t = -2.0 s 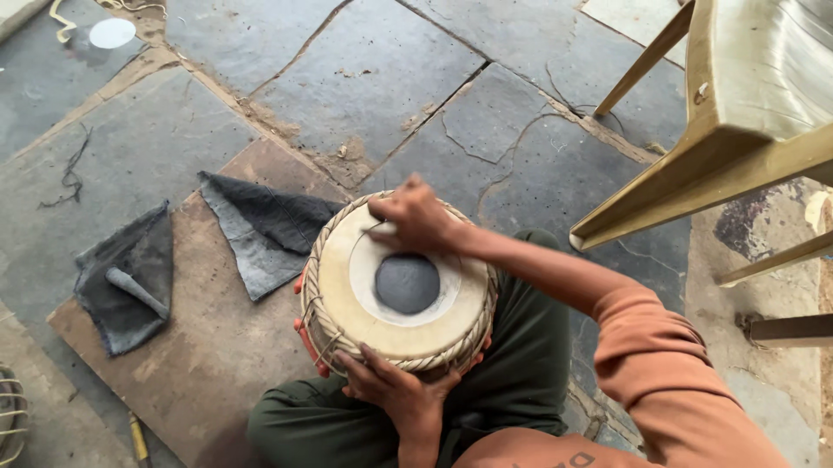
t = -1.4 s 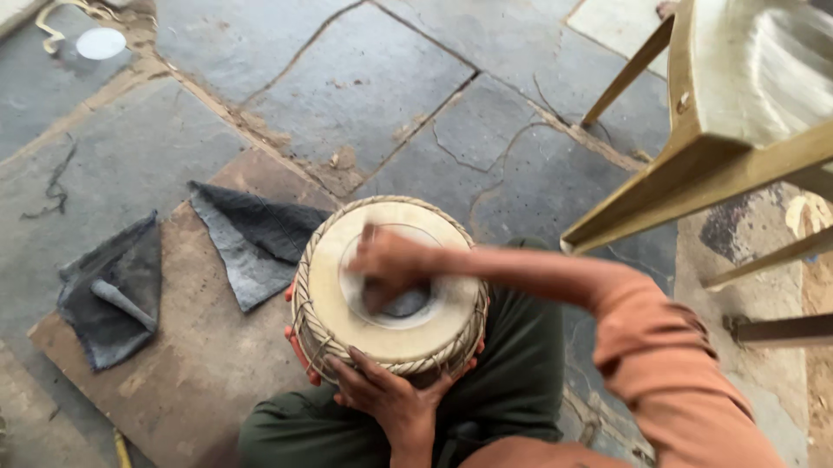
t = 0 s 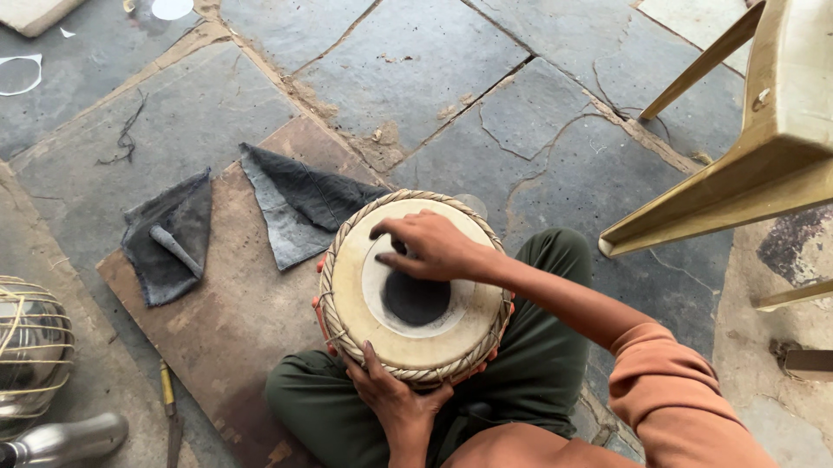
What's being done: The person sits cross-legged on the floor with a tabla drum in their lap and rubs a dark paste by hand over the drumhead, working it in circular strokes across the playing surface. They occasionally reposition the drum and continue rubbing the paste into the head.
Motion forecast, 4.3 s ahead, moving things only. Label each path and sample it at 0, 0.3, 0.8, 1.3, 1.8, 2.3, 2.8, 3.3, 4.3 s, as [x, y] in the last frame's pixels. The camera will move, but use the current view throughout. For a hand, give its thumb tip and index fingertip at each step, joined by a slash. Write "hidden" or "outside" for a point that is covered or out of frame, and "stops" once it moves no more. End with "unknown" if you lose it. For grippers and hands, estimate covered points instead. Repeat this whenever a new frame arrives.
tabla drum with cream head and black center: [414, 289] [413, 288] [419, 271] [421, 272] [421, 279] [423, 275] [420, 275] [420, 283] [416, 302]
small pale polishing stone: [394, 244] [385, 262] [380, 263] [380, 273] [399, 185] [374, 309] [367, 300] hidden hidden
left hand: [455, 378]/[365, 345] [456, 377]/[365, 344] [479, 353]/[377, 334] [480, 355]/[376, 341] [477, 357]/[375, 338] [477, 359]/[374, 346] [476, 363]/[378, 343] [472, 369]/[371, 350] [434, 398]/[343, 355]
right hand: [387, 258]/[380, 234] [380, 281]/[385, 260] [369, 275]/[375, 253] [377, 264]/[378, 250] [391, 213]/[395, 202] [378, 278]/[375, 251] [369, 282]/[371, 255] [380, 238]/[389, 218] [363, 224]/[374, 209]

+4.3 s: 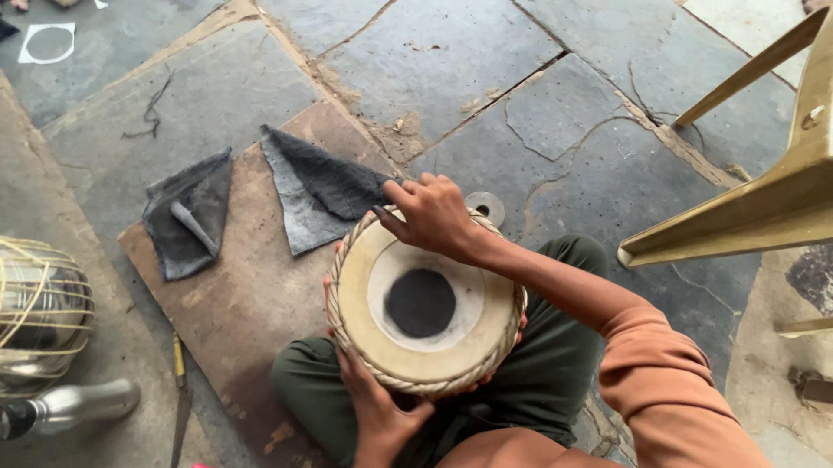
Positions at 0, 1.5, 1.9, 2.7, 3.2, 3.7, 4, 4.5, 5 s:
tabla drum with cream head and black center: [426, 300] [423, 292] [423, 292] [422, 292] [425, 291] stops
small pale polishing stone: hidden [379, 308] hidden hidden [371, 298] [375, 246] [378, 343] [382, 332] [387, 225]
left hand: [436, 396]/[350, 346] [426, 384]/[381, 352] [422, 385]/[380, 354] [409, 389]/[370, 354] [432, 381]/[355, 360] [456, 381]/[367, 353] [475, 378]/[376, 350] [474, 374]/[395, 335] [472, 374]/[373, 345]
right hand: [378, 218]/[390, 204] [367, 322]/[370, 303] [365, 325]/[354, 303] [363, 319]/[349, 278] [374, 309]/[356, 271] [382, 274]/[360, 251] [386, 326]/[361, 306] [391, 323]/[356, 304] [380, 257]/[372, 233]

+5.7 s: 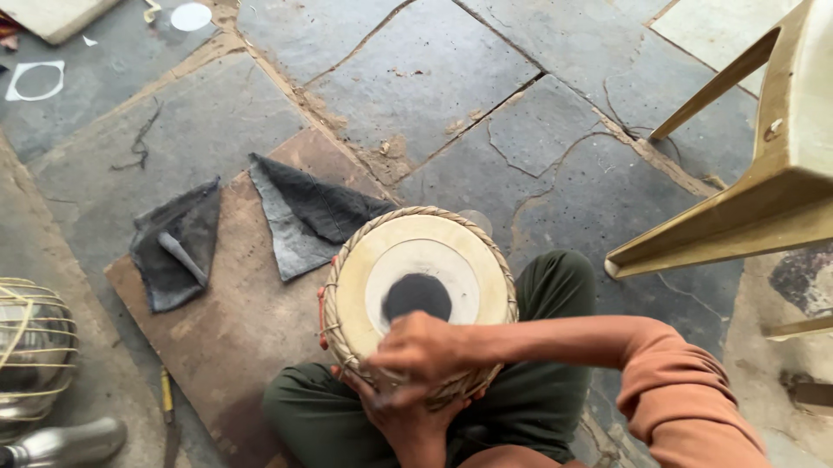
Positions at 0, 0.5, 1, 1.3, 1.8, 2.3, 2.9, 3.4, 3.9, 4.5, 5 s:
small pale polishing stone: [387, 378] [383, 336] [380, 298] [371, 338] [366, 372] [371, 386] [365, 256] [378, 381] [377, 329] [376, 271] [376, 228]
left hand: [472, 394]/[387, 351] [464, 396]/[371, 370] [475, 384]/[379, 356] [475, 383]/[381, 352] [474, 389]/[382, 374] [469, 386]/[372, 349] [465, 395]/[377, 365] [438, 408]/[366, 366] [441, 406]/[365, 364] [445, 406]/[356, 361] [445, 406]/[356, 359]
right hand: [390, 362]/[376, 338] [380, 342]/[368, 321] [392, 298]/[390, 286] [385, 304]/[381, 286] [371, 340]/[363, 323] [392, 359]/[381, 349] [365, 267]/[363, 252] [390, 388]/[381, 369] [382, 349]/[384, 336] [380, 289]/[386, 282] [366, 229]/[372, 223]

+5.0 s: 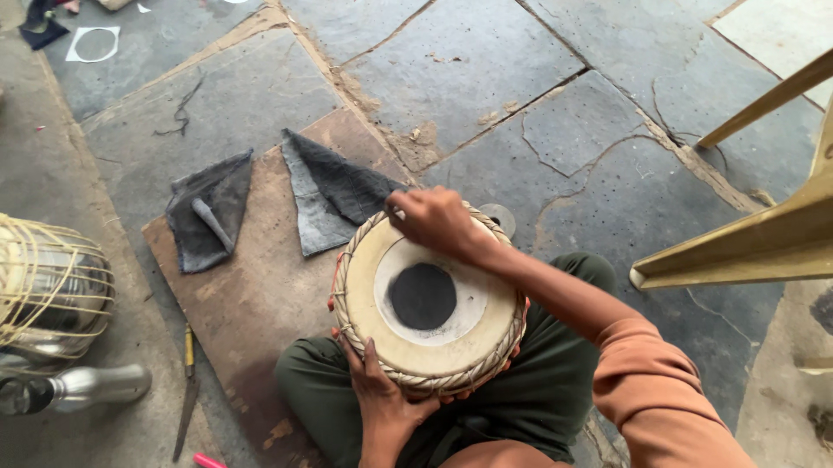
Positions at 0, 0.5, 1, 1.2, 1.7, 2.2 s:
tabla drum with cream head and black center: [429, 298] [429, 297] [434, 288] [437, 283] [436, 279] [432, 288]
small pale polishing stone: [398, 213] [396, 230] [397, 255] [402, 221] [402, 217] [398, 221]
left hand: [448, 395]/[366, 339] [449, 394]/[366, 338] [464, 384]/[377, 335] [468, 376]/[379, 329] [469, 371]/[382, 323] [467, 378]/[377, 335]
right hand: [388, 214]/[394, 207] [387, 239]/[386, 223] [393, 263]/[390, 241] [394, 226]/[399, 212] [390, 224]/[396, 204] [391, 227]/[391, 202]

